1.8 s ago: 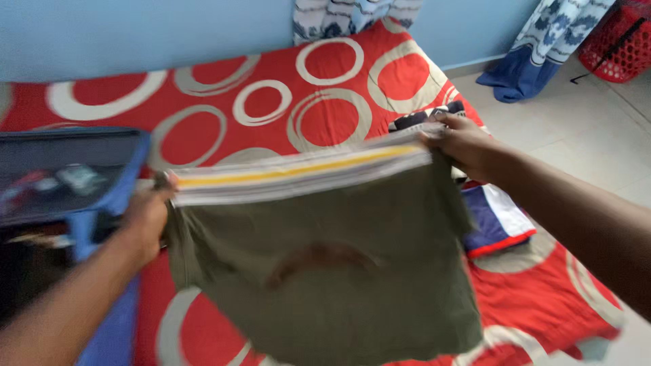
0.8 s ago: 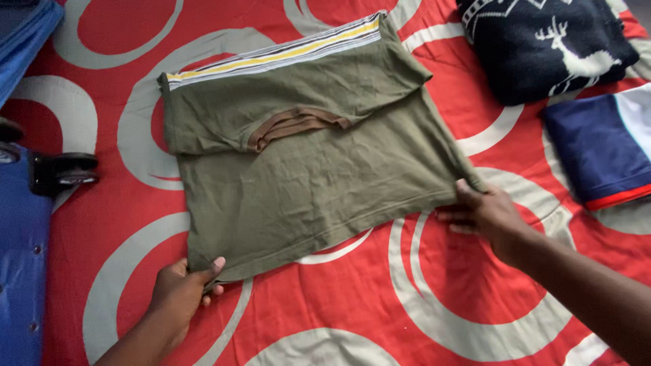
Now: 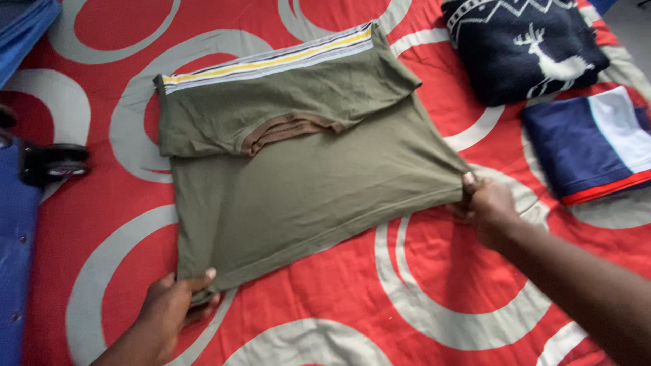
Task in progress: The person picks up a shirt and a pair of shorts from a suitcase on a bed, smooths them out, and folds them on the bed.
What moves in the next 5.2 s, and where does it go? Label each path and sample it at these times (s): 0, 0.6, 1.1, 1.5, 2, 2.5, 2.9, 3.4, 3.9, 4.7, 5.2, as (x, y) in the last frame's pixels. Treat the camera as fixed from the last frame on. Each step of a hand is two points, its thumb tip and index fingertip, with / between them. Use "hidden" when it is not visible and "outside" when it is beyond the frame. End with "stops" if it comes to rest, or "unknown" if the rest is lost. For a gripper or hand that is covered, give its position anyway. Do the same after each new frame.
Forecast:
olive green striped T-shirt: (297, 158) (294, 166) (295, 163) (290, 156) (293, 151) (286, 152) (290, 154) (288, 146) (292, 146) (295, 140) (300, 144)
left hand: (210, 272)/(206, 273) (159, 145)/(149, 149) (170, 85)/(172, 107) (144, 85)/(149, 105) (207, 147)/(180, 159) (193, 155)/(187, 153) (181, 167)/(181, 158) (173, 146)/(171, 138) (205, 111)/(207, 80) (248, 127)/(206, 93) (259, 95)/(239, 69)
right hand: (467, 177)/(454, 179) (412, 104)/(424, 125) (393, 44)/(378, 66) (397, 36)/(396, 52) (366, 101)/(380, 81) (384, 93)/(391, 87) (399, 85)/(404, 84) (363, 98)/(359, 77) (318, 81)/(314, 57) (324, 63)/(338, 33) (333, 67)/(348, 35)

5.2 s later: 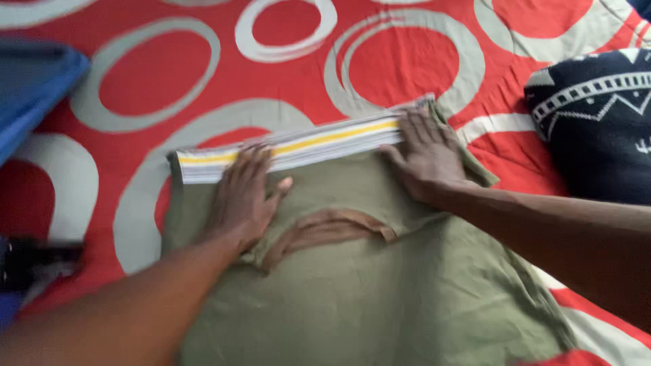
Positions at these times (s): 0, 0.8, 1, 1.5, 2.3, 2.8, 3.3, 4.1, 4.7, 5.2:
olive green striped T-shirt: (334, 244) (322, 265) (323, 265) (329, 266) (326, 222) (307, 193) (300, 188) (304, 188) (304, 186) (309, 192)
left hand: (287, 181)/(266, 147) (197, 296)/(138, 289) (203, 316)/(162, 329) outside (153, 237)/(148, 215) (172, 177)/(156, 185) (162, 167)/(146, 178) (291, 208)/(260, 159) (213, 206)/(148, 187) (188, 211)/(161, 232)
right hand: (383, 149)/(403, 111) (428, 229)/(445, 186) (448, 258)/(483, 215) (515, 302)/(519, 319) (517, 195)/(486, 173) (430, 113)/(432, 129) (419, 110)/(435, 124) (339, 191)/(328, 155) (379, 149)/(393, 103) (391, 149)/(414, 113)

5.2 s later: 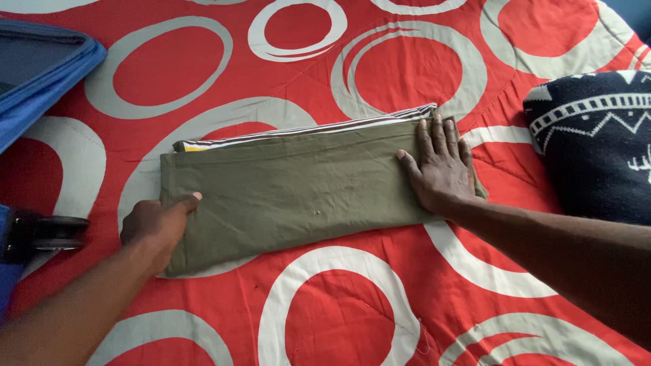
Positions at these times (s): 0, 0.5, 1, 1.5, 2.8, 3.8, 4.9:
olive green striped T-shirt: (317, 190) (313, 198) (322, 189) (377, 174) (406, 165) (408, 169) (474, 174)
left hand: (200, 201)/(174, 220) (186, 196)/(182, 195) (217, 181)/(195, 155) (390, 194)/(368, 148) (355, 238)/(382, 185) (377, 181)/(354, 191) (424, 177)/(395, 178)
right hand: (400, 154)/(426, 119) (351, 228)/(364, 171) (293, 263)/(310, 182) (367, 165)/(361, 159) (452, 161)/(439, 126) (449, 168)/(473, 149) (525, 156)/(541, 130)

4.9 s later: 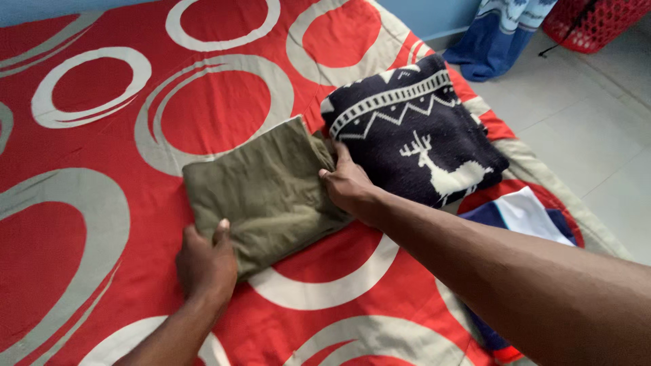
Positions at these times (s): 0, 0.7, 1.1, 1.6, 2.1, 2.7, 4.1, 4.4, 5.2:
olive green striped T-shirt: (270, 198) (265, 185) (268, 195) stops
left hand: (227, 213)/(203, 221) (278, 222)/(237, 172) (282, 232)/(216, 168) (281, 235)/(218, 170) (281, 237)/(216, 170) (265, 239)/(237, 204) (260, 192)/(225, 158) (231, 194)/(196, 166) (250, 262)/(222, 225)
right hand: (319, 167)/(330, 139) (281, 196)/(286, 154) (268, 208)/(267, 158) (276, 192)/(284, 147) (287, 200)/(306, 162) (266, 262)/(268, 216) (271, 177)/(291, 135) (270, 168)/(294, 128) (293, 234)/(312, 188)

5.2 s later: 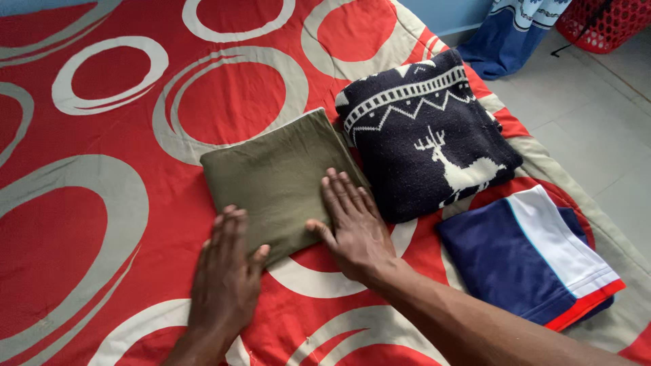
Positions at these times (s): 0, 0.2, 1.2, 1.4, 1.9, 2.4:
left hand: (264, 248)/(236, 212) (259, 252)/(218, 222) (528, 303)/(535, 258) (540, 268)/(534, 224) (532, 231)/(535, 191) (517, 262)/(520, 219)
right hand: (306, 223)/(326, 178) (307, 212)/(338, 178) (533, 288)/(566, 250) (573, 281)/(628, 269) (531, 260)/(588, 246) (519, 269)/(584, 255)

